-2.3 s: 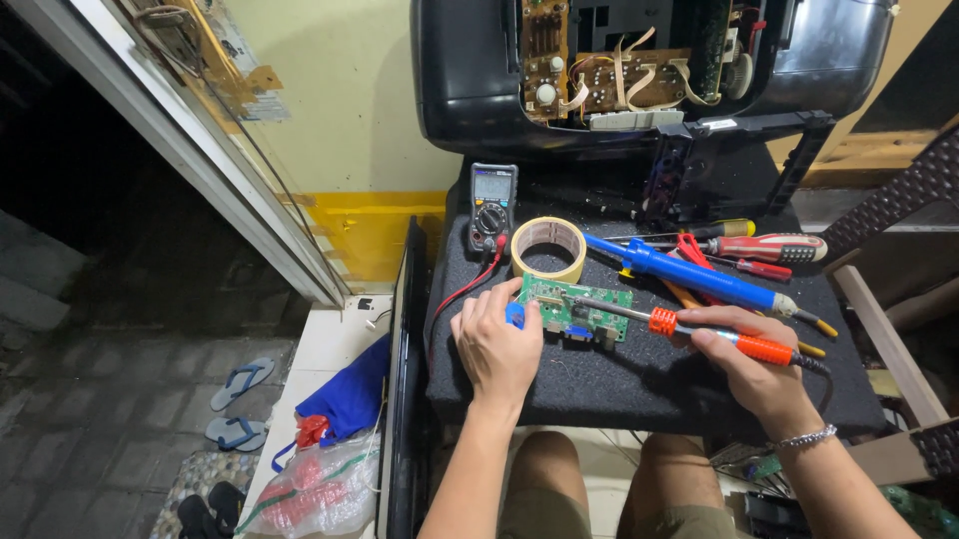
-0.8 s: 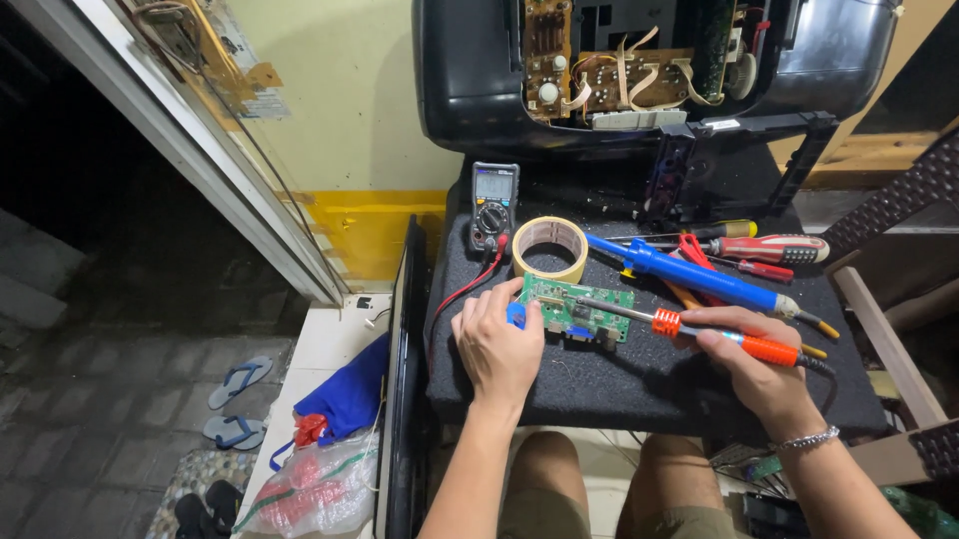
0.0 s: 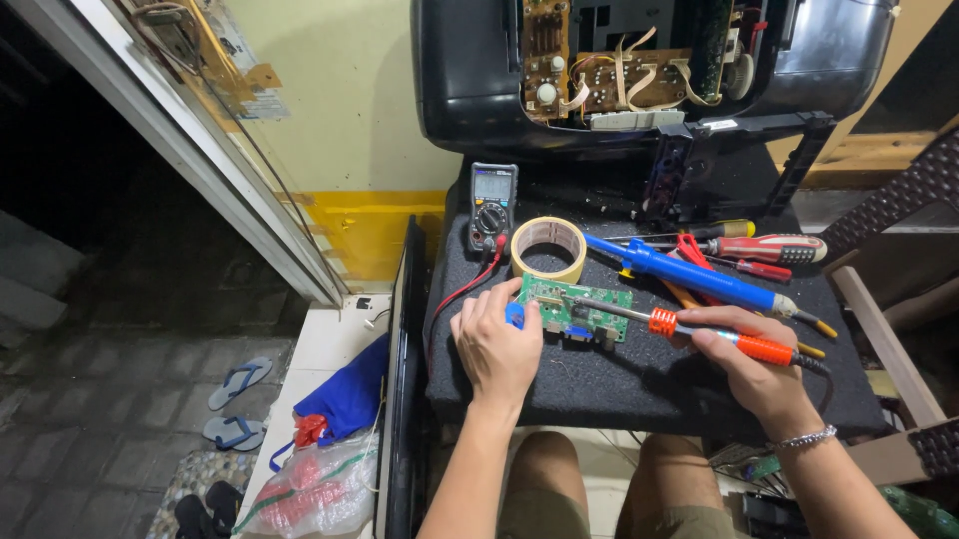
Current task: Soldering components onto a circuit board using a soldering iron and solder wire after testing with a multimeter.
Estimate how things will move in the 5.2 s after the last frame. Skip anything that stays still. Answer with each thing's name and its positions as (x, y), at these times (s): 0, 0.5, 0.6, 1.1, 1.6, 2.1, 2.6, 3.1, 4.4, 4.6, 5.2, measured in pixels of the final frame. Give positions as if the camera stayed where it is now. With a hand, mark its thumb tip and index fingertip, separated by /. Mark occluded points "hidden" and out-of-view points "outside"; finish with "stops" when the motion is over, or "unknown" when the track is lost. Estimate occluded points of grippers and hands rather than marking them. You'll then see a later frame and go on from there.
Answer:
orange-handled soldering iron: (691, 329) (692, 328) (692, 328) (692, 328) (695, 328) (695, 328) (693, 331) (690, 334) (694, 331) (696, 331) (710, 325)
right hand: (698, 332)/(683, 318) (698, 329)/(684, 315) (698, 329)/(684, 315) (698, 328)/(684, 316) (701, 329)/(688, 315) (703, 329)/(688, 315) (701, 331)/(687, 316) (698, 336)/(684, 321) (701, 332)/(689, 317) (702, 332)/(689, 318) (716, 327)/(704, 313)

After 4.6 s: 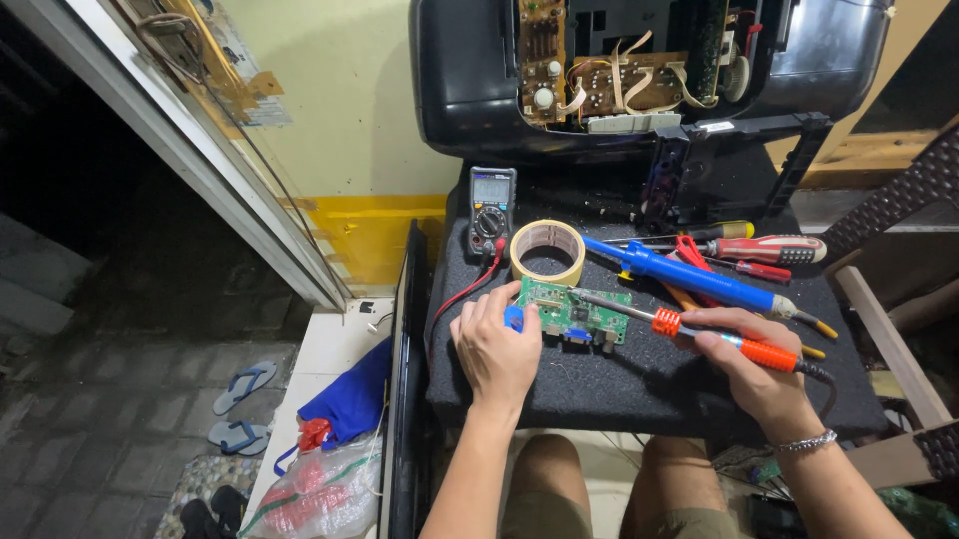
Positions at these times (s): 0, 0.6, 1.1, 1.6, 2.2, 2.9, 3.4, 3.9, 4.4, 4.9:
orange-handled soldering iron: (695, 332) (709, 326) (724, 314) (692, 329) stops
right hand: (701, 334)/(689, 320) (715, 328)/(703, 314) (733, 317)/(722, 302) (699, 330)/(684, 316) stops

